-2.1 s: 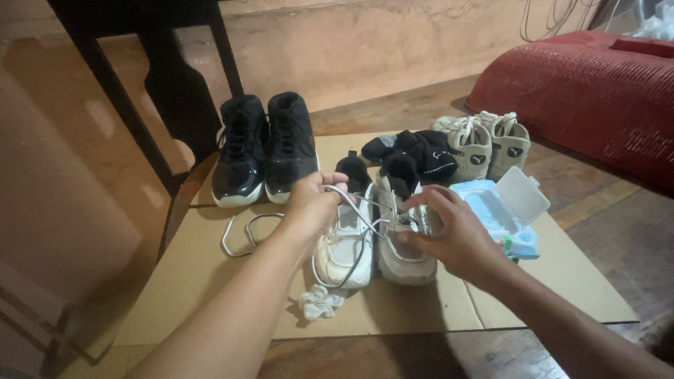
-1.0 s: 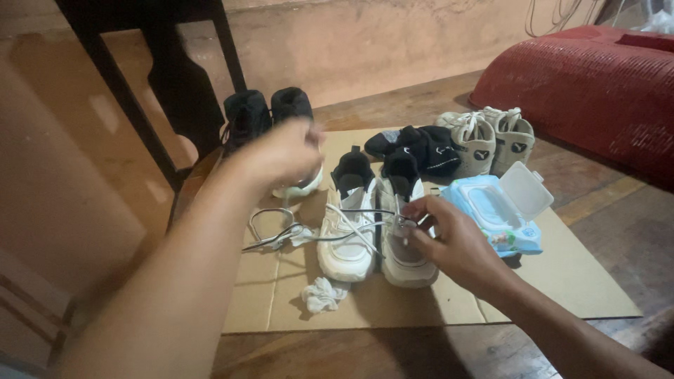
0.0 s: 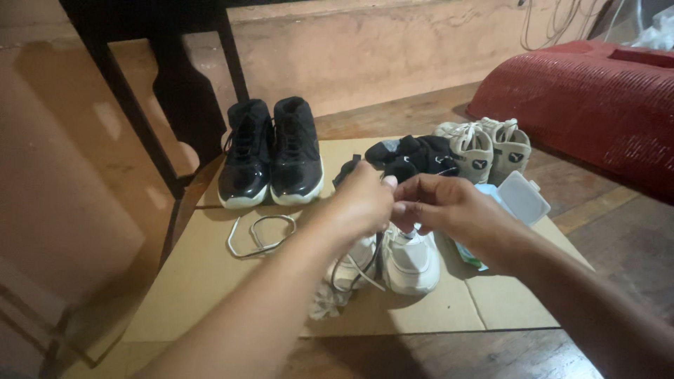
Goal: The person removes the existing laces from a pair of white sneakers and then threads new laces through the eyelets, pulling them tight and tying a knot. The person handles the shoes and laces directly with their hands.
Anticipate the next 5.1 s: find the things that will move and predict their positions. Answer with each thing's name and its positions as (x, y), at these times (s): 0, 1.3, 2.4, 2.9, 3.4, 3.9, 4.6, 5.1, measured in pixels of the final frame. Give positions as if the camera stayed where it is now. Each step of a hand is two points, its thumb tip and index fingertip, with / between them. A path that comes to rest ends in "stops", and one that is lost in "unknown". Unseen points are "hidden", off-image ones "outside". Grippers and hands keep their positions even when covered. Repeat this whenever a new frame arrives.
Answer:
black-and-white shoelace: (374, 237) (409, 228) (421, 212) (424, 218) (422, 221) (416, 223) stops
left hand: (396, 186)/(379, 197) (406, 211)/(406, 213) (412, 249)/(413, 204) (403, 247)/(406, 198) (392, 221)/(386, 212) (397, 216)/(355, 185) (412, 237)/(400, 213) (413, 234)/(404, 221)
right hand: (396, 210)/(391, 212) (429, 212)/(425, 218) (470, 175)/(462, 182) (474, 150)/(471, 153) (433, 222)/(435, 222) (426, 216)/(425, 225) (443, 210)/(434, 219) (430, 213)/(428, 221)

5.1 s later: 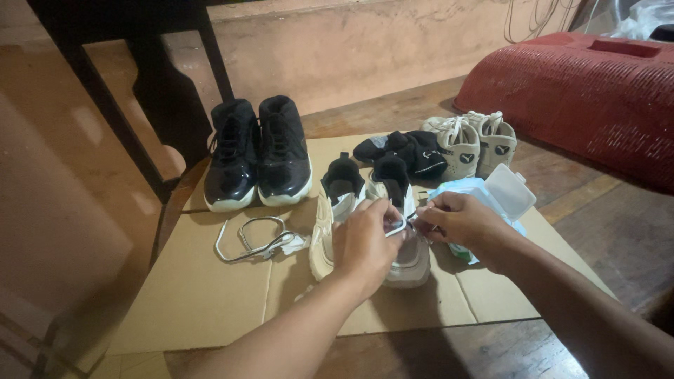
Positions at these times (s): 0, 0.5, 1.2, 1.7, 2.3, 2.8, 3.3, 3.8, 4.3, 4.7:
white sneaker with black collar: (401, 231) (402, 231) (395, 230) (395, 230) (395, 230) (401, 231) (399, 235) (391, 237) (387, 239) (388, 241)
black-and-white shoelace: (405, 222) (406, 226) (395, 221) (398, 219) (406, 209) (401, 228) (396, 233) (363, 223) (355, 157) (388, 227)
left hand: (405, 234)/(396, 221) (405, 242)/(399, 230) (304, 189)/(312, 197) (333, 170)/(331, 155) (388, 224)/(374, 233) (379, 204)/(367, 213) (371, 206)/(373, 212) (363, 187)/(358, 203) (319, 52)/(321, 71) (381, 195)/(388, 199)
right hand: (422, 213)/(421, 220) (428, 218)/(425, 214) (449, 214)/(452, 216) (496, 166)/(478, 153) (457, 155)/(448, 152) (403, 211)/(402, 206) (393, 213)/(392, 206) (383, 226)/(375, 186) (377, 226)/(370, 188) (387, 221)/(384, 201)

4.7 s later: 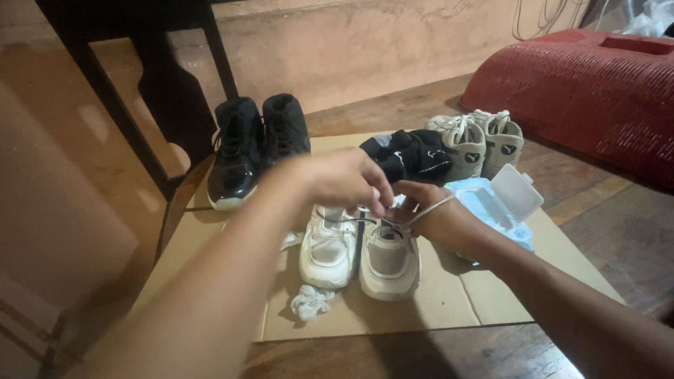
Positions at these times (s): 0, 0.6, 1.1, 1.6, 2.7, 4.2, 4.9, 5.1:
white sneaker with black collar: (390, 237) (392, 232) (391, 233) (389, 232) (412, 230) (404, 237) stops
black-and-white shoelace: (390, 222) (395, 227) (392, 242) (389, 238) (425, 193) (396, 219) (387, 221) (391, 224)
left hand: (383, 190)/(390, 194) (387, 207)/(392, 206) (399, 212)/(391, 200) (395, 208)/(391, 204) (402, 171)/(381, 207) (371, 184)/(343, 185) (369, 202)/(370, 209) (381, 203)/(371, 216)
right hand: (389, 217)/(386, 196) (411, 209)/(418, 186) (407, 206)/(414, 186) (414, 203)/(417, 189) (552, 107)/(535, 113) (421, 178)/(415, 173) (395, 204)/(393, 198) (396, 200)/(392, 196)

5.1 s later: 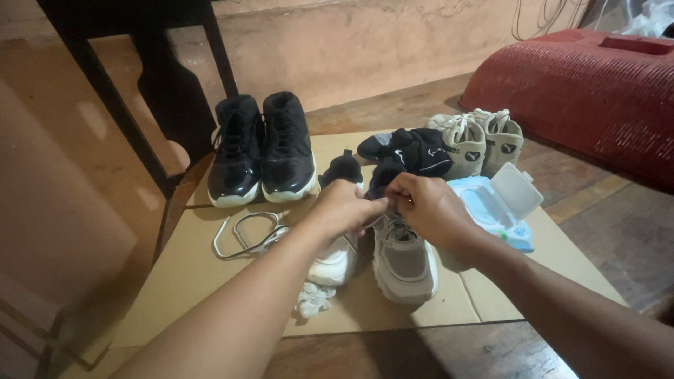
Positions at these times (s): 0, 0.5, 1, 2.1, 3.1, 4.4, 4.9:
white sneaker with black collar: (401, 237) (391, 236) (391, 237) (394, 238) (385, 235) (393, 237) (391, 236)
black-and-white shoelace: (392, 224) (385, 224) (380, 221) (348, 198) (385, 225) stops
left hand: (382, 203)/(372, 216) (365, 199)/(365, 210) (369, 201)/(369, 209) (277, 150)/(288, 155) (377, 213)/(361, 190) (393, 202)/(397, 196) (391, 196)/(385, 194)
right hand: (397, 200)/(393, 196) (392, 204)/(391, 201) (384, 201)/(386, 198) (385, 226)/(384, 190) (421, 186)/(418, 183) (412, 202)/(411, 187) (407, 200)/(402, 202)

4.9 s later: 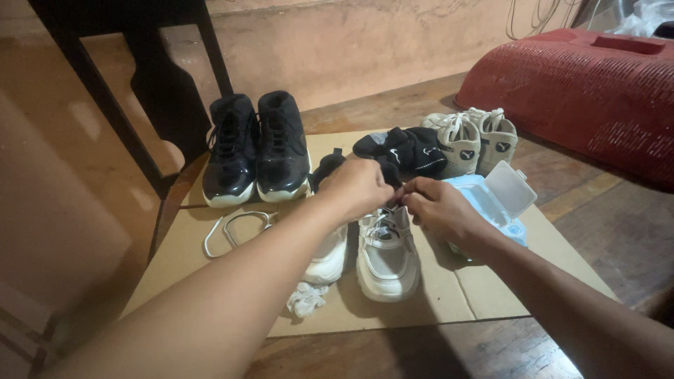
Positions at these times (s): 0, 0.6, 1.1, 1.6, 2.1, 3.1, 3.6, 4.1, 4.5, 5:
black-and-white shoelace: (383, 223) (387, 223) (385, 224) (385, 223) (384, 224) (411, 194) (400, 210) (392, 216) (395, 218) (390, 213)
left hand: (387, 196)/(381, 194) (392, 202)/(391, 198) (388, 206)/(392, 201) (392, 209)/(393, 201) (389, 207)/(389, 204) (397, 162)/(382, 197) (389, 193)/(386, 200) (378, 200)/(380, 194) (393, 181)/(371, 185) (397, 183)/(391, 189)
right hand: (402, 200)/(398, 202) (406, 200)/(413, 201) (408, 195)/(408, 205) (415, 188)/(410, 198) (403, 205)/(402, 210) (522, 118)/(505, 122) (433, 191)/(427, 192) (399, 194)/(399, 190) (406, 195)/(404, 195) (391, 242)/(415, 190)

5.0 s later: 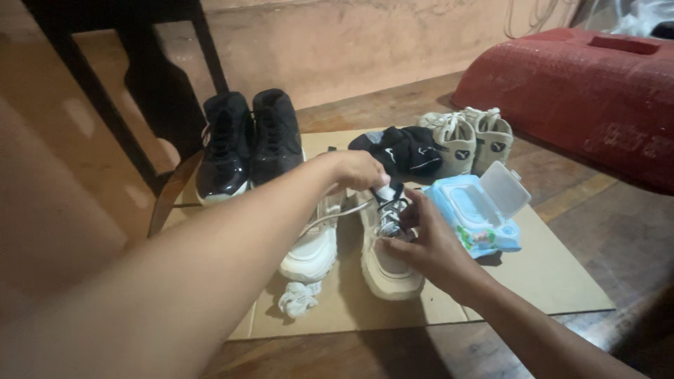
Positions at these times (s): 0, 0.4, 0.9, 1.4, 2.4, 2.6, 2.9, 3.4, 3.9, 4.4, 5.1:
black-and-white shoelace: (379, 214) (380, 216) (386, 218) (383, 220) (374, 243) (379, 223) (385, 216) (382, 212) (383, 214) (385, 209) (386, 215)
left hand: (388, 183)/(382, 189) (381, 183)/(380, 189) (390, 202)/(378, 205) (386, 204)/(381, 191) (388, 219)/(389, 228) (379, 210)/(386, 216) (380, 222)/(378, 230) (379, 209)/(384, 217) (377, 208)/(382, 226) (340, 213)/(339, 226) (367, 204)/(361, 212)
right hand: (380, 243)/(404, 190) (392, 218)/(401, 211) (405, 202)/(402, 192) (395, 208)/(398, 199) (383, 244)/(386, 249) (393, 233)/(390, 236) (400, 208)/(400, 206) (384, 207)/(381, 211) (397, 217)/(395, 210) (452, 202)/(447, 193) (401, 213)/(410, 210)

